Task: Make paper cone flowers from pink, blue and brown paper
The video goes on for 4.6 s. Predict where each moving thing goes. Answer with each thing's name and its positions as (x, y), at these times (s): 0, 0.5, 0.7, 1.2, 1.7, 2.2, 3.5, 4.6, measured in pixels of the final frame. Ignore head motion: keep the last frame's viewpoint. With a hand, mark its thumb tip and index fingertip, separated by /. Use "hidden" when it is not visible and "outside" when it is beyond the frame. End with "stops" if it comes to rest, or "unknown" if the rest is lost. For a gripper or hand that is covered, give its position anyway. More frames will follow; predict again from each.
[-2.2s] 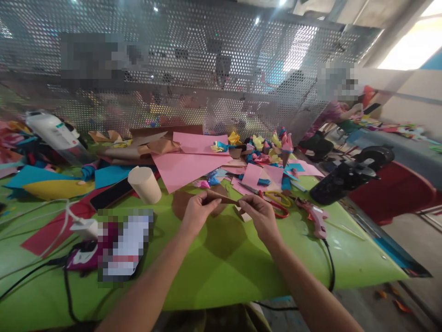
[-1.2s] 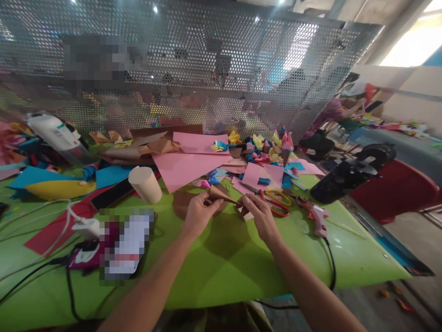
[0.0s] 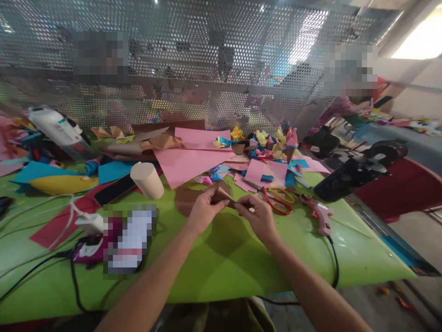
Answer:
left hand: (232, 202)/(230, 201) (228, 198)/(228, 198) (228, 197)/(230, 199) (230, 199)/(231, 200) (225, 193)/(225, 193) (229, 198)/(229, 201) (225, 194)/(220, 193) (228, 194)/(225, 194)
right hand: (235, 204)/(236, 208) (235, 203)/(236, 206) (236, 203)/(237, 208) (236, 203)/(236, 207) (240, 200)/(238, 204) (238, 200)/(238, 203) (243, 198)/(243, 196) (245, 197)/(245, 201)

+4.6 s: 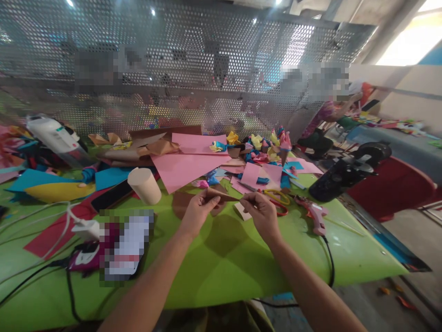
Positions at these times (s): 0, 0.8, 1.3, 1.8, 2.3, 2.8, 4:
brown paper cone: (222, 196) (222, 195) (223, 196) (223, 195) (231, 190) (220, 198) (230, 204)
left hand: (224, 197)/(221, 197) (224, 199)/(225, 198) (224, 199)/(223, 198) (221, 196)/(219, 195) (212, 191)/(208, 184) (229, 206)/(227, 199) (232, 215)/(228, 211)
right hand: (241, 200)/(241, 203) (243, 198)/(241, 196) (240, 200)/(239, 201) (239, 200)/(239, 204) (241, 198)/(242, 201) (234, 207)/(235, 204) (234, 208)/(231, 208)

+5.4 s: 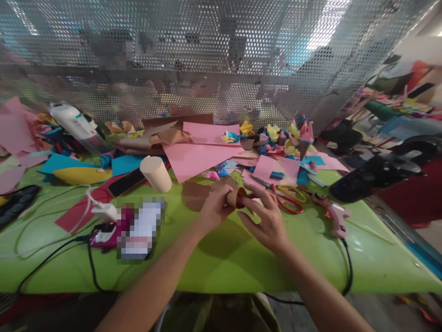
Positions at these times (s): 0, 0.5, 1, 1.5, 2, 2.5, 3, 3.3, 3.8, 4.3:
brown paper cone: (237, 198) (239, 203) (238, 197) (245, 193) (243, 194) (242, 197) (243, 200) (245, 195) stops
left hand: (234, 205)/(230, 203) (245, 214)/(238, 204) unknown
right hand: (242, 211)/(236, 202) (248, 203)/(247, 192) (245, 205)/(243, 201) (252, 194)/(251, 197) (248, 199)/(246, 192) (243, 212)/(232, 201) (238, 208)/(229, 200) (245, 199)/(232, 195) (247, 196)/(231, 195) (250, 196)/(234, 195)

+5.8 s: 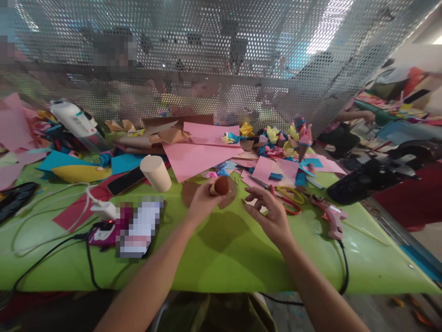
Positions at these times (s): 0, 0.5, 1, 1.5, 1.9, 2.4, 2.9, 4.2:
brown paper cone: (220, 186) (197, 179) (194, 183) (194, 182) (195, 184) (193, 192) (179, 202) (179, 202)
large pink paper sheet: (195, 159) (195, 159) (195, 159) (195, 159) (195, 159) (195, 159) (196, 162) (236, 295)
rounded brown paper piece: (229, 196) (229, 196) (229, 196) (229, 196) (229, 196) (229, 196) (222, 193) (194, 188)
left hand: (230, 192)/(224, 186) (199, 185)/(194, 180) (198, 188)/(195, 180) (196, 185)/(194, 177) (197, 186)/(194, 174) (200, 190)/(197, 175) (223, 209)/(221, 203) (204, 233)/(192, 196)
right hand: (246, 205)/(245, 191) (249, 201)/(248, 190) (249, 199)/(247, 188) (254, 188)/(251, 179) (252, 189)/(248, 179) (254, 191)/(251, 182) (227, 175)/(218, 169) (264, 252)/(253, 253)

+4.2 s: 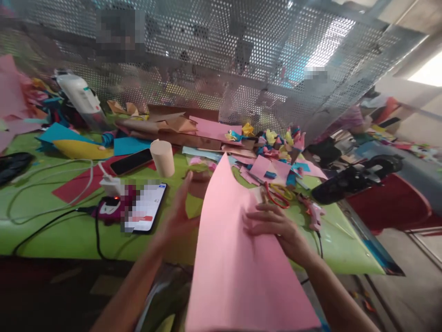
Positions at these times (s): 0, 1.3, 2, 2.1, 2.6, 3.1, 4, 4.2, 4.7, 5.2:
brown paper cone: (198, 187) (198, 187) (198, 187) (198, 187) (198, 187) (194, 170) (197, 173) stops
large pink paper sheet: (238, 258) (227, 250) (221, 256) (226, 257) (243, 262) (235, 250) (233, 258) (234, 254) (227, 246) (226, 214)
small cream paper card: (257, 195) (257, 195) (251, 191) (264, 188) (256, 194) (256, 194) (267, 193) (258, 195) stops
left hand: (206, 215)/(199, 180) (192, 269)/(218, 262) (182, 254)/(207, 249) (183, 253)/(212, 248) (199, 253)/(228, 247) (203, 253)/(228, 248) (195, 244)/(214, 238) (200, 243)/(215, 234) (202, 249)/(213, 244) (192, 230)/(194, 213)
right hand: (259, 232)/(249, 233) (207, 194)/(200, 185) (248, 202)/(239, 192) (257, 204)/(250, 194) (219, 198)/(208, 186) (201, 174)/(196, 167) (268, 208)/(257, 196) (272, 233)/(253, 218) (260, 243)/(250, 237) (256, 225)/(257, 215)

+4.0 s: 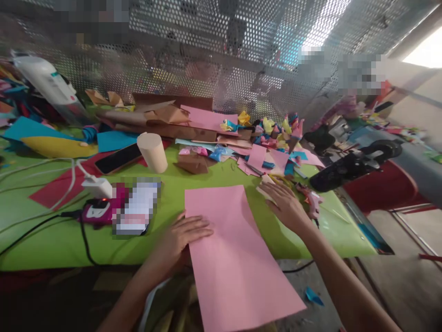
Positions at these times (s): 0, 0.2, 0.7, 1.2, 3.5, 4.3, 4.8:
large pink paper sheet: (233, 254) (234, 250) (227, 243) (225, 210) (219, 217) (221, 215) (227, 216)
small cream paper card: (265, 185) (256, 188) stops
left hand: (194, 242)/(213, 235) (198, 241)/(214, 231) (201, 248)/(212, 242) (189, 228)/(191, 210) (189, 236)/(198, 221) (201, 243)/(224, 235) (220, 280)/(228, 241)
right hand: (267, 200)/(255, 189) (272, 225)/(252, 212) (261, 236)/(250, 231) (255, 218)/(256, 207) (256, 223)/(244, 211) (255, 226)/(245, 213) (254, 239)/(249, 218)

